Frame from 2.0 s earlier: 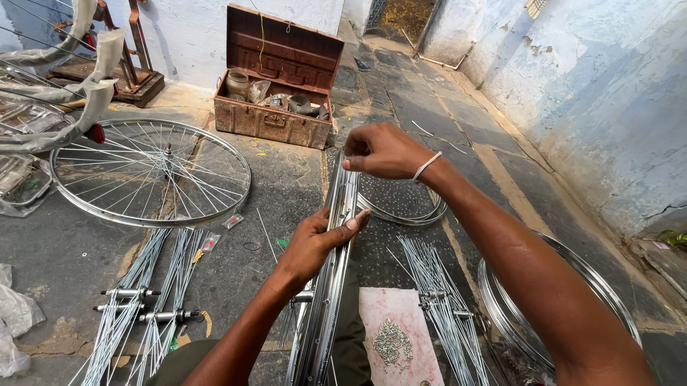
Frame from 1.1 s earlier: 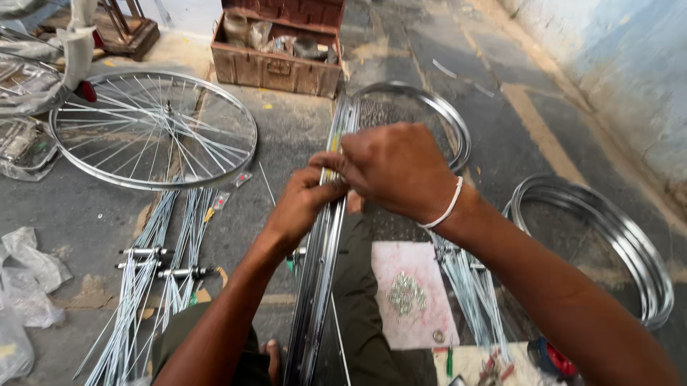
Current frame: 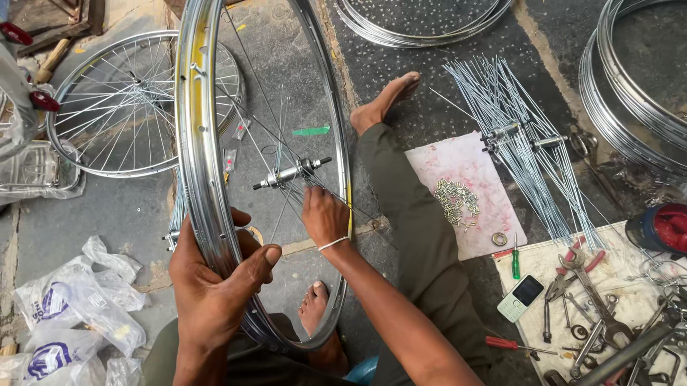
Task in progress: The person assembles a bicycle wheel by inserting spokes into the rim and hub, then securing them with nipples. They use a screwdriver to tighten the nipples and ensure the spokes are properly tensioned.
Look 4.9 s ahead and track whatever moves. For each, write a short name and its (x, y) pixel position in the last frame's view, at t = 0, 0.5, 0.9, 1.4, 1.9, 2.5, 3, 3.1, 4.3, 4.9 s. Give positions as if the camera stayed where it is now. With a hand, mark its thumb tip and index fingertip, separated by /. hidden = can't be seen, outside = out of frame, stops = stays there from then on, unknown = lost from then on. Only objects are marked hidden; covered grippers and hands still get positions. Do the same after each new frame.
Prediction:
partly laced chrome bicycle wheel with yellow sticker: (268, 166) (264, 162) (261, 166) (252, 168) (261, 190) (274, 193) (266, 201) (272, 203) (219, 277) (250, 254)
left hand: (273, 251)/(240, 221) (258, 245)/(227, 218) (253, 248)/(224, 219) (243, 250)/(210, 220) (271, 263)/(251, 219) (278, 279)/(272, 217) (255, 287)/(229, 244) (261, 309)/(241, 267) (282, 288)/(254, 205) (287, 290)/(282, 226)
right hand: (309, 194)/(317, 199) (306, 193)/(310, 198) (295, 188)/(301, 194) (304, 221)/(309, 211) (267, 202)/(262, 198) (286, 198)/(284, 206) (441, 193)/(441, 188) (471, 217)/(474, 212) (232, 254)/(180, 248) (280, 232)/(317, 209)

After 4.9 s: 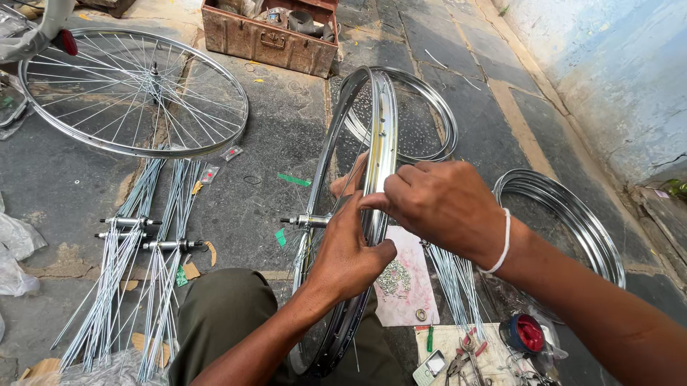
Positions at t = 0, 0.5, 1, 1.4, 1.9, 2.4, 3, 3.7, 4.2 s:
partly laced chrome bicycle wheel with yellow sticker: (347, 220) (346, 222) (348, 219) (355, 219) (334, 198) (354, 193) (352, 194) (328, 209) (334, 200)
left hand: (385, 247)/(384, 205) (386, 245)/(374, 205) (384, 247)/(378, 199) (383, 252)/(374, 184) (366, 216)/(351, 172) (363, 262)/(346, 213) (364, 270)/(351, 243) (331, 294)/(316, 256) (348, 254)/(334, 224)
right hand: (382, 208)/(409, 202) (381, 201)/(389, 194) (376, 206)/(408, 205) (386, 210)/(409, 200) (324, 240)/(324, 236) (340, 214)/(340, 208) (330, 235)/(335, 216) (410, 295)/(411, 286) (406, 295)/(410, 296)

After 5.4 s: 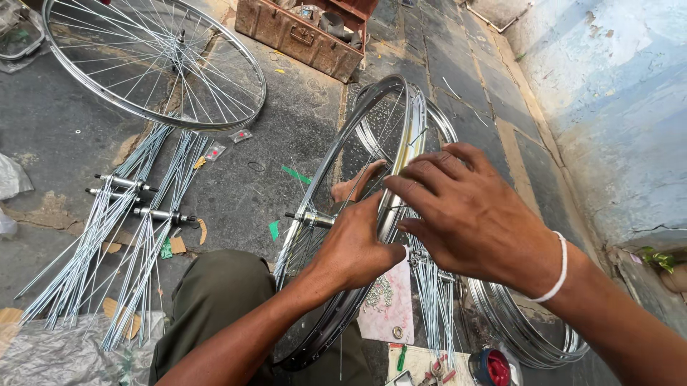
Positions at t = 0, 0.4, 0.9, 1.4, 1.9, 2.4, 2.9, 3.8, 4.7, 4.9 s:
partly laced chrome bicycle wheel with yellow sticker: (352, 220) (353, 219) (354, 218) (362, 219) (353, 176) (347, 157) (327, 157) (312, 151) (305, 145) (299, 147)
left hand: (397, 247)/(396, 200) (389, 245)/(388, 206) (386, 253)/(389, 203) (385, 251)/(386, 202) (379, 237)/(352, 178) (333, 249)/(314, 211) (341, 241)/(318, 213) (355, 224)/(333, 201) (329, 232)/(310, 206) (327, 232)/(307, 205)
right hand: (397, 215)/(417, 198) (389, 210)/(428, 214) (392, 212)/(425, 215) (387, 211)/(425, 217) (330, 255)/(310, 253) (326, 214)/(349, 190) (314, 208)/(327, 195) (276, 206)/(276, 197) (266, 202)/(259, 196) (236, 229)/(233, 242)

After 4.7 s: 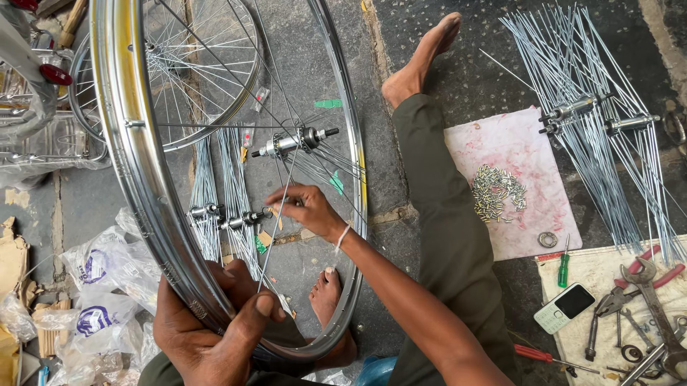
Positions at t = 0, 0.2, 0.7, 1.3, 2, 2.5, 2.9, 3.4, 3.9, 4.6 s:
partly laced chrome bicycle wheel with yellow sticker: (242, 150) (247, 151) (247, 150) (252, 149) (250, 151) (260, 179) (273, 188) (279, 185) (236, 211) (256, 209)
left hand: (260, 291)/(221, 273) (259, 291)/(223, 270) (200, 309)/(231, 313) (259, 301)/(224, 277) (252, 281)/(226, 253) (281, 290)/(270, 241) (295, 288)/(275, 242) (294, 278)/(273, 230) (257, 291)/(231, 256) (305, 310)/(271, 255)
right hand: (277, 209)/(269, 206) (266, 250)/(281, 253) (168, 96)/(216, 68) (313, 165)/(324, 166) (315, 200)/(315, 196) (287, 204)/(287, 189) (290, 205)/(295, 186) (297, 199)/(306, 181) (406, 201)/(414, 185) (482, 200)/(490, 199)

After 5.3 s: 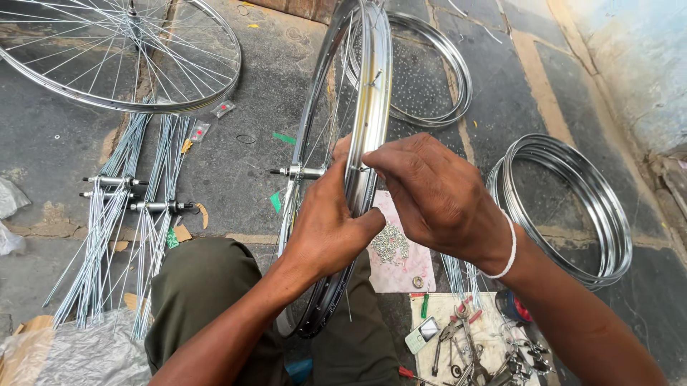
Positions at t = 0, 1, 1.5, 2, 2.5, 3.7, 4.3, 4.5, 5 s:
partly laced chrome bicycle wheel with yellow sticker: (338, 172) (318, 184) (324, 182) (324, 182) (323, 180) (336, 161) stops
left hand: (373, 213)/(365, 157) (374, 223)/(361, 174) (374, 223)/(369, 186) (374, 223)/(368, 188) (370, 228)/(361, 188) (354, 243)/(346, 202) (350, 231)/(337, 193) (345, 234)/(330, 197) (334, 233)/(331, 207)
right hand: (387, 174)/(374, 158) (397, 183)/(355, 164) (380, 186)/(411, 174) (363, 187)/(401, 180) (359, 187)/(405, 181) (318, 189)/(329, 190) (305, 191)/(326, 181) (303, 185)/(322, 183) (314, 188)/(322, 179)

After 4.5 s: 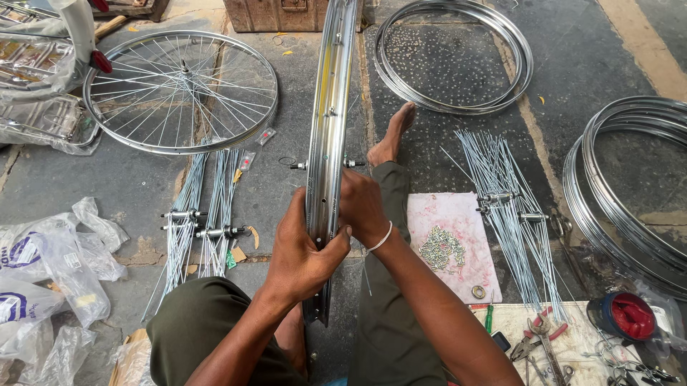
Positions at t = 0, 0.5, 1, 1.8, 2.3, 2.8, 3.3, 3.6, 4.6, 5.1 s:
partly laced chrome bicycle wheel with yellow sticker: (330, 164) (332, 161) (305, 168) (325, 179) (285, 206) (293, 204) (289, 208) (284, 211) (287, 164) (283, 140)
small silver spoke nipple: hidden hidden hidden (385, 190) (315, 212) (350, 205) (333, 212) hidden hidden hidden
left hand: (343, 235)/(328, 201) (336, 235)/(333, 210) (311, 234)/(291, 206) (351, 229)/(342, 196) (351, 236)/(338, 207) (356, 239)/(341, 214) (356, 240)/(345, 216) (349, 240)/(340, 208) (308, 210)/(270, 166) (302, 238)/(266, 199)
right hand: (309, 192)/(332, 188) (318, 194)/(325, 184) (468, 237)/(471, 234) (394, 199)/(392, 184) (340, 219)/(312, 210) (346, 218)/(375, 204) (325, 225)/(350, 210) (329, 228)/(330, 205) (313, 230)/(313, 227) (295, 207)/(299, 184)

